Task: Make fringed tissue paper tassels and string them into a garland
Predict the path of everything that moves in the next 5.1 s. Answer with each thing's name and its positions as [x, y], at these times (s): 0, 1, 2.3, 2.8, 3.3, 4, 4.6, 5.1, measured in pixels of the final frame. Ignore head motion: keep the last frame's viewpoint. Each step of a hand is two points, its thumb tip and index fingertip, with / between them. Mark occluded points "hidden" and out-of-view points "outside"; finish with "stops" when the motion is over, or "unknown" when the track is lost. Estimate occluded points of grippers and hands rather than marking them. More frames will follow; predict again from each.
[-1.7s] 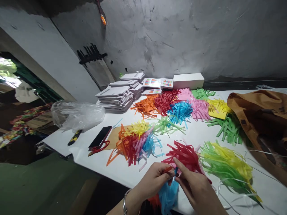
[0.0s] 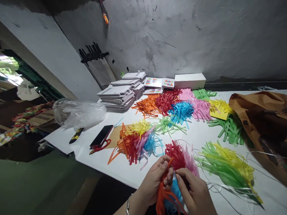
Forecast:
white string with tassels (garland): [211, 171] [209, 171] hidden hidden [195, 163] [228, 151] [222, 147] [217, 143]
blue paper tassel: [176, 192] [176, 192] hidden hidden [177, 187] [209, 156] [211, 149] [211, 149]
orange paper tassel: [164, 194] [163, 188] hidden hidden [160, 178] [208, 139] [201, 134] [201, 134]
light green paper tassel: [169, 126] [169, 126] [169, 126] [169, 126] [169, 126] [169, 126] [169, 127] [175, 146]
left hand: [169, 161]/[171, 162] [171, 169]/[171, 169] unknown

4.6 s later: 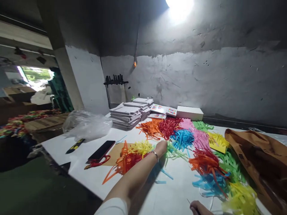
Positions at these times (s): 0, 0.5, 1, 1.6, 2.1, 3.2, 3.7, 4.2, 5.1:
white string with tassels (garland): [224, 176] [218, 169] [220, 173] [218, 172] [217, 171] [212, 169] [210, 168] [208, 167] [212, 169]
light green paper tassel: [171, 152] [178, 173] [183, 184] [181, 183] [181, 182] [178, 171] [178, 165] stops
yellow paper tassel: [143, 148] [143, 148] [143, 148] [143, 148] [143, 148] [143, 148] [143, 148] [153, 143] [179, 185]
left hand: [173, 138]/[173, 138] [183, 163]/[179, 164] [184, 170]/[187, 173] [182, 166]/[182, 166] [182, 167]/[180, 167] [187, 184]/[191, 190] [158, 151]/[166, 151] [157, 140]/[160, 142] [183, 168]/[186, 166]

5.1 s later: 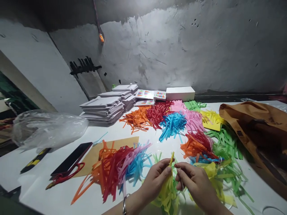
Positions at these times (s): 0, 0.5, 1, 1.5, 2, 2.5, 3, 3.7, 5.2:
white string with tassels (garland): [209, 162] [206, 162] [197, 160] [206, 163] [209, 166] [209, 165] [207, 165] [207, 165] [198, 177]
yellow paper tassel: [168, 188] [169, 187] [169, 199] [168, 211] stops
blue paper tassel: [137, 165] [137, 165] [137, 165] [136, 165] [169, 166] [174, 182] [168, 186] stops
pink paper tassel: [129, 161] [129, 161] [129, 161] [127, 165] [165, 158] [167, 171] [168, 173] [169, 174] [169, 171]
red paper tassel: [115, 170] [115, 170] [115, 170] [115, 170] [115, 170] [115, 170] [115, 170] [115, 170] [145, 177]
left hand: [172, 168]/[176, 162] [173, 177]/[178, 176] [175, 186]/[176, 175] [126, 148]/[128, 149] [169, 156]/[168, 153] [170, 164]/[170, 160] [170, 166]/[170, 162] [171, 165]/[171, 163] [150, 156]/[149, 158]
right hand: [176, 168]/[172, 169] [175, 167]/[174, 165] [204, 148]/[205, 153] [180, 168]/[180, 168] [177, 176]/[173, 177] [182, 162]/[176, 163] [176, 170]/[170, 172] [177, 170]/[176, 182] [191, 159]/[187, 156]

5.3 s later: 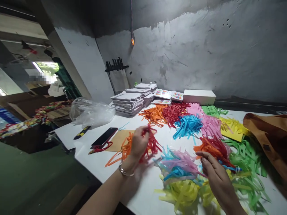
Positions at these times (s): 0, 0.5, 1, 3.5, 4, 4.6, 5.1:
white string with tassels (garland): [213, 173] [221, 168] [221, 168] [207, 175] [214, 173] [219, 169] [218, 167]
red paper tassel: [151, 143] [173, 168] [168, 171] [189, 178] stops
orange paper tassel: [128, 148] [128, 148] [128, 148] [134, 152] [162, 159] [177, 176] [175, 174]
left hand: [151, 133]/[153, 131] [182, 158]/[184, 158] [182, 158]/[182, 157] [141, 137]/[139, 137] [165, 144]/[164, 143] [184, 158]/[183, 160] [183, 158]/[184, 160]

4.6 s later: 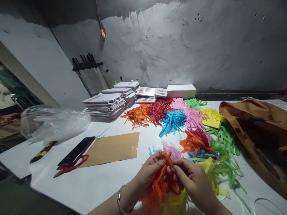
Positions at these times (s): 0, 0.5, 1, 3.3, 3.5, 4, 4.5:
white string with tassels (garland): [201, 162] [200, 161] [199, 160] [142, 170] outside [146, 168] [150, 153]
left hand: [167, 159]/[167, 161] [166, 159]/[168, 161] [167, 161]/[168, 162] [181, 163]/[191, 143] outside/[234, 167] [106, 158]/[113, 157] [87, 170]/[92, 160]

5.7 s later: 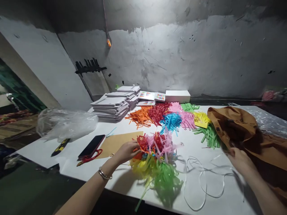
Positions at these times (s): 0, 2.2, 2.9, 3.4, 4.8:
white string with tassels (garland): [157, 160] [171, 192] [171, 185] [176, 187] [124, 164]
left hand: [142, 150]/[140, 153] [138, 159]/[145, 161] [178, 144]/[177, 146] [178, 154]/[181, 155] [127, 131]/[124, 136]
right hand: [223, 150]/[225, 149] [225, 170]/[222, 173] [181, 150]/[174, 151] [184, 145]/[183, 149] unknown

